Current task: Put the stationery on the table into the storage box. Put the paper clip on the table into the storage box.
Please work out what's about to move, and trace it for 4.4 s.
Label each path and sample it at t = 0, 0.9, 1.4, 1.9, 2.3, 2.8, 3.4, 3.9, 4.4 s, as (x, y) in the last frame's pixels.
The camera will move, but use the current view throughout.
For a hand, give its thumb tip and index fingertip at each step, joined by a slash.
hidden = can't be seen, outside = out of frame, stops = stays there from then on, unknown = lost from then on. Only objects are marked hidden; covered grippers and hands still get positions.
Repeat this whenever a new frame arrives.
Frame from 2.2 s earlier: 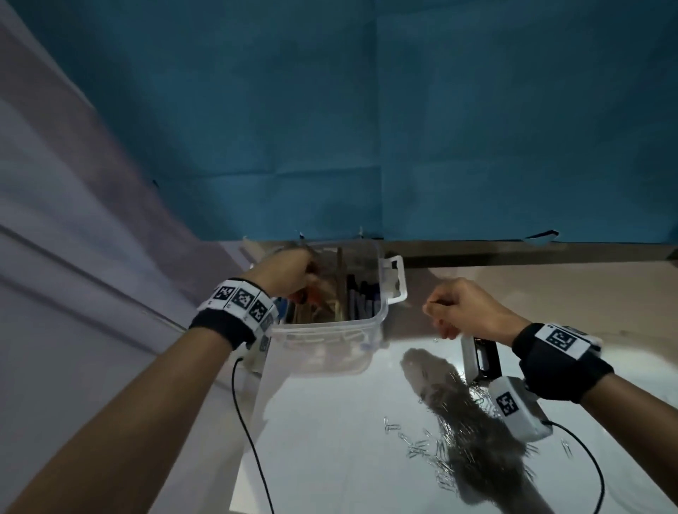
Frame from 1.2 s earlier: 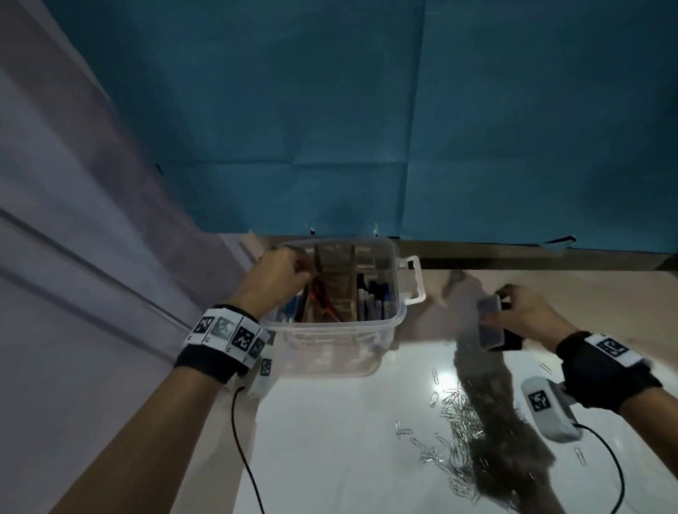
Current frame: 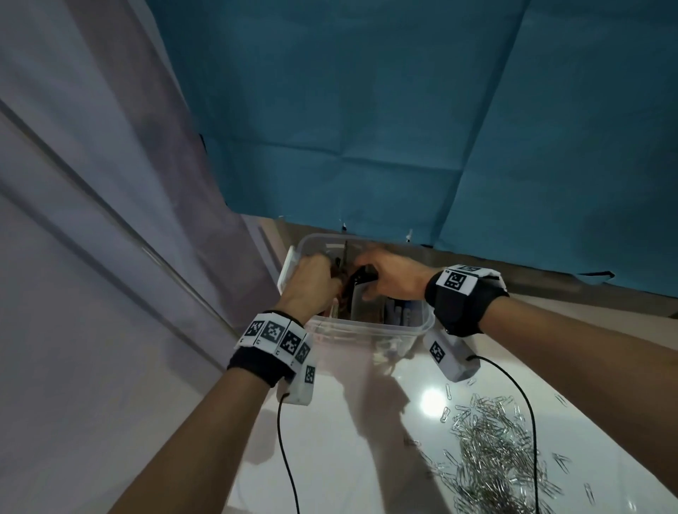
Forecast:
red-handled scissors: (354, 293) (356, 263) (357, 286) (358, 307) (360, 301) stops
pile of silver paper clips: (496, 454) (496, 454) (496, 454) (496, 454) (496, 454) (496, 454) (496, 454) (507, 480) (506, 488)
left hand: (335, 279)/(332, 286) (334, 248)/(337, 260) (338, 266)/(337, 281) (344, 291)/(328, 290) (353, 289)/(329, 283) (500, 334)/(476, 344) (479, 399)/(485, 404) (473, 414)/(473, 405) (500, 464)/(482, 421)
right hand: (364, 297)/(352, 276) (393, 272)/(394, 276) (391, 276)/(392, 279) (404, 274)/(404, 280) (433, 273)/(436, 279) (509, 334)/(515, 346) (530, 420)/(525, 415) (521, 419)/(512, 414) (510, 447)/(511, 436)

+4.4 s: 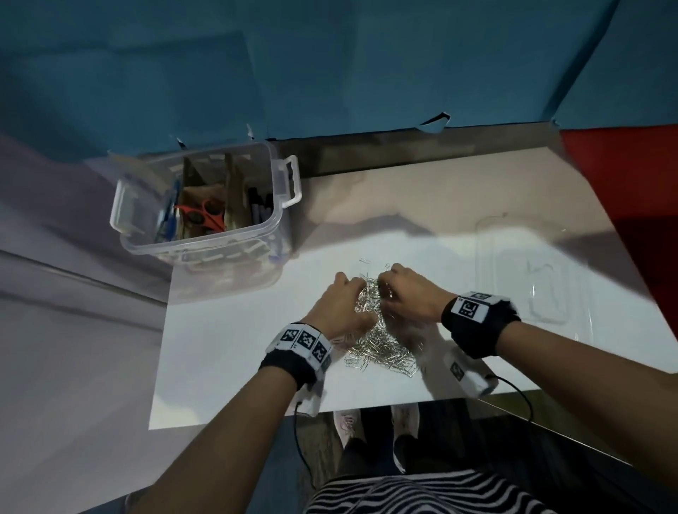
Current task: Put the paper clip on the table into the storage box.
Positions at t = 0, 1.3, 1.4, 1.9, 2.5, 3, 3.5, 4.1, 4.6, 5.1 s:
left hand: (375, 318)/(363, 290) (360, 300)/(355, 283) (358, 297)/(358, 286) (369, 314)/(359, 280) (352, 281)/(353, 274) (275, 181)/(274, 177) (190, 153)/(188, 148) (241, 154)/(249, 161) (352, 272)/(353, 262) (332, 286)/(332, 276)
right hand: (384, 302)/(386, 294) (385, 298)/(384, 283) (379, 298)/(376, 284) (381, 299)/(377, 283) (385, 273)/(383, 267) (329, 188)/(330, 187) (203, 144)/(212, 148) (283, 153)/(275, 162) (370, 267)/(369, 269) (398, 270)/(397, 268)

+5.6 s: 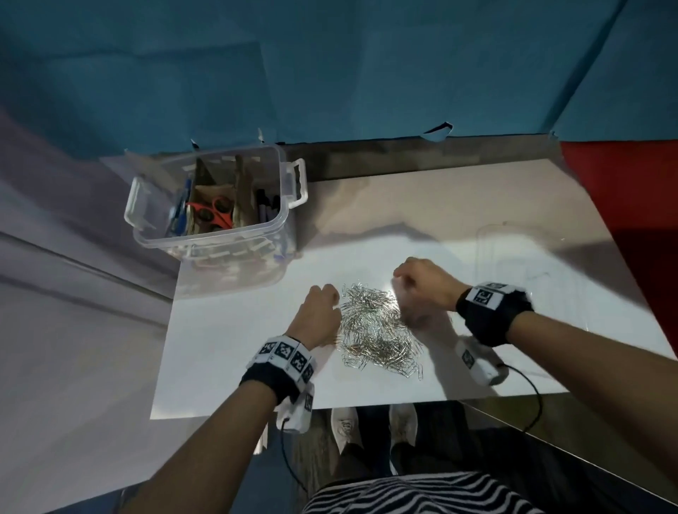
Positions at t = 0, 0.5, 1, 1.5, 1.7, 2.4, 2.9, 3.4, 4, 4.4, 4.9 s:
pile of silver paper clips: (375, 331) (379, 331) (373, 330) (378, 329) (381, 329) (373, 317) (375, 313) (373, 318) (369, 317) stops
left hand: (333, 307)/(335, 301) (357, 301)/(362, 294) (343, 347)/(348, 330) (356, 345)/(353, 325) (368, 362)/(360, 330) (364, 365)/(349, 331) (373, 342)/(356, 317) (357, 364)/(347, 328) (357, 309)/(361, 301) (344, 289)/(349, 291) (255, 188)/(257, 180)
right hand: (400, 283)/(401, 293) (412, 317)/(407, 311) (400, 342)/(393, 312) (400, 362)/(407, 328) (399, 353)/(408, 319) (380, 367)/(383, 344) (381, 350)/(393, 327) (398, 355)/(408, 338) (381, 311)/(372, 298) (394, 283)/(388, 285) (318, 185)/(317, 180)

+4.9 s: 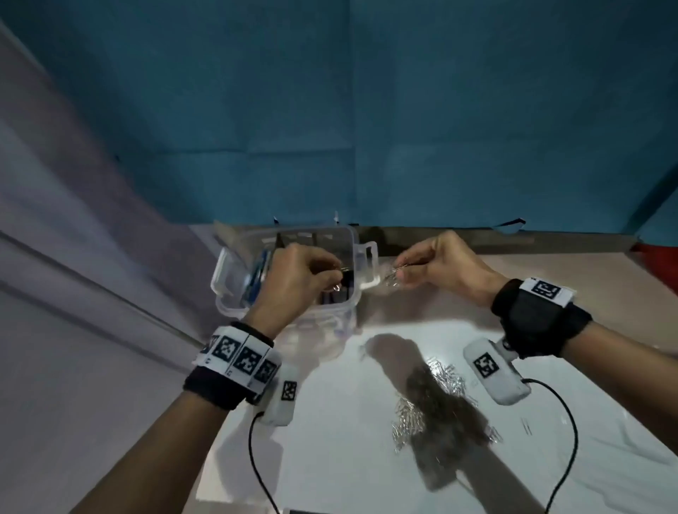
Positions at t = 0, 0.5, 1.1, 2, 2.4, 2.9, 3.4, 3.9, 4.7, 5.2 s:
left hand: (340, 275)/(341, 267) (282, 236)/(284, 229) (415, 303)/(420, 309) (423, 377)/(424, 369) (415, 371)/(422, 366) (426, 379)/(426, 373) (425, 386)/(426, 376) (418, 372)/(422, 369) (424, 360)/(425, 357) (412, 306)/(409, 300)
right hand: (399, 276)/(398, 271) (305, 240)/(300, 237) (424, 302)/(427, 310) (452, 380)/(447, 377) (453, 374)/(442, 375) (444, 379)/(442, 374) (438, 388)/(434, 371) (450, 369)/(443, 372) (467, 356)/(455, 354) (433, 315)/(426, 311)

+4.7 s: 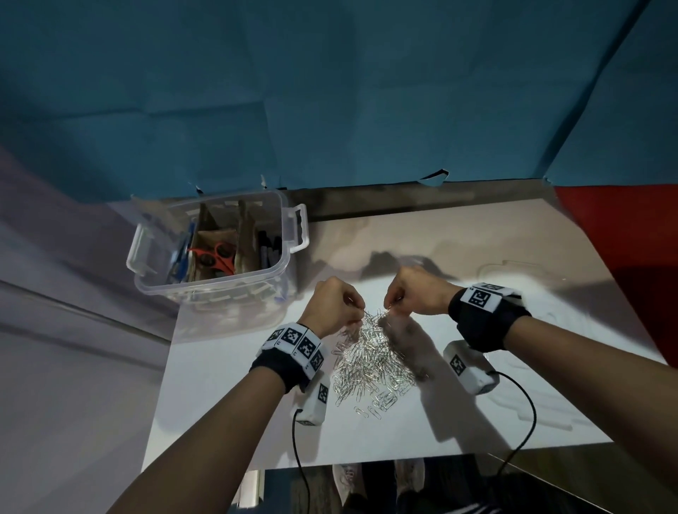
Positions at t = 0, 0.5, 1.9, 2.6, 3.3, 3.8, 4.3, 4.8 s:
left hand: (359, 316)/(359, 313) (337, 263)/(334, 258) (203, 209)/(212, 204) (218, 204)/(220, 198) (356, 319)/(359, 313) (370, 363)/(353, 339) (359, 330)/(362, 323) (342, 291)/(347, 288)
right hand: (398, 307)/(388, 307) (359, 270)/(352, 268) (216, 193)/(217, 194) (360, 218)/(355, 225) (395, 325)/(390, 314) (401, 347)/(407, 333) (383, 330)/(376, 331) (371, 290)/(369, 289)

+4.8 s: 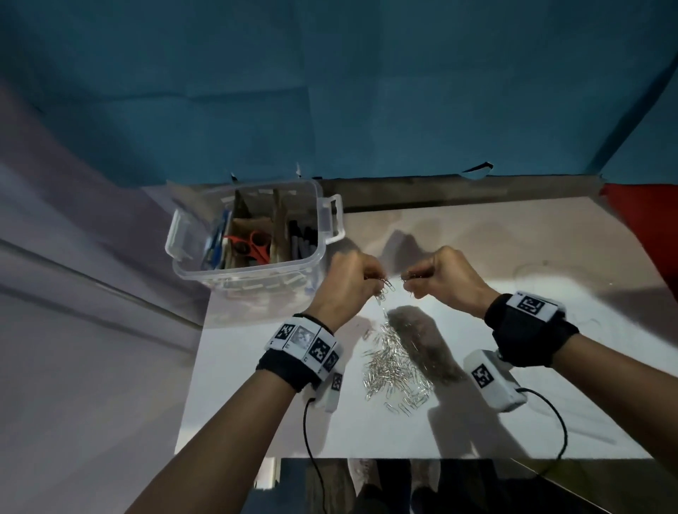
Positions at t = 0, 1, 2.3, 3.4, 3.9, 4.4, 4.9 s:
pile of silver paper clips: (398, 371) (398, 371) (398, 371) (398, 371) (414, 373) (409, 370) (408, 369)
left hand: (378, 285)/(382, 282) (239, 196)/(245, 192) (357, 311)/(358, 293) (353, 355)/(352, 345) (378, 380)/(372, 352) (383, 354)/(371, 333) (399, 374)/(383, 351)
right hand: (406, 285)/(405, 285) (265, 184)/(262, 182) (413, 328)/(392, 319) (496, 356)/(489, 358) (468, 369)/(467, 360) (437, 359)/(436, 337) (436, 366)/(435, 352)

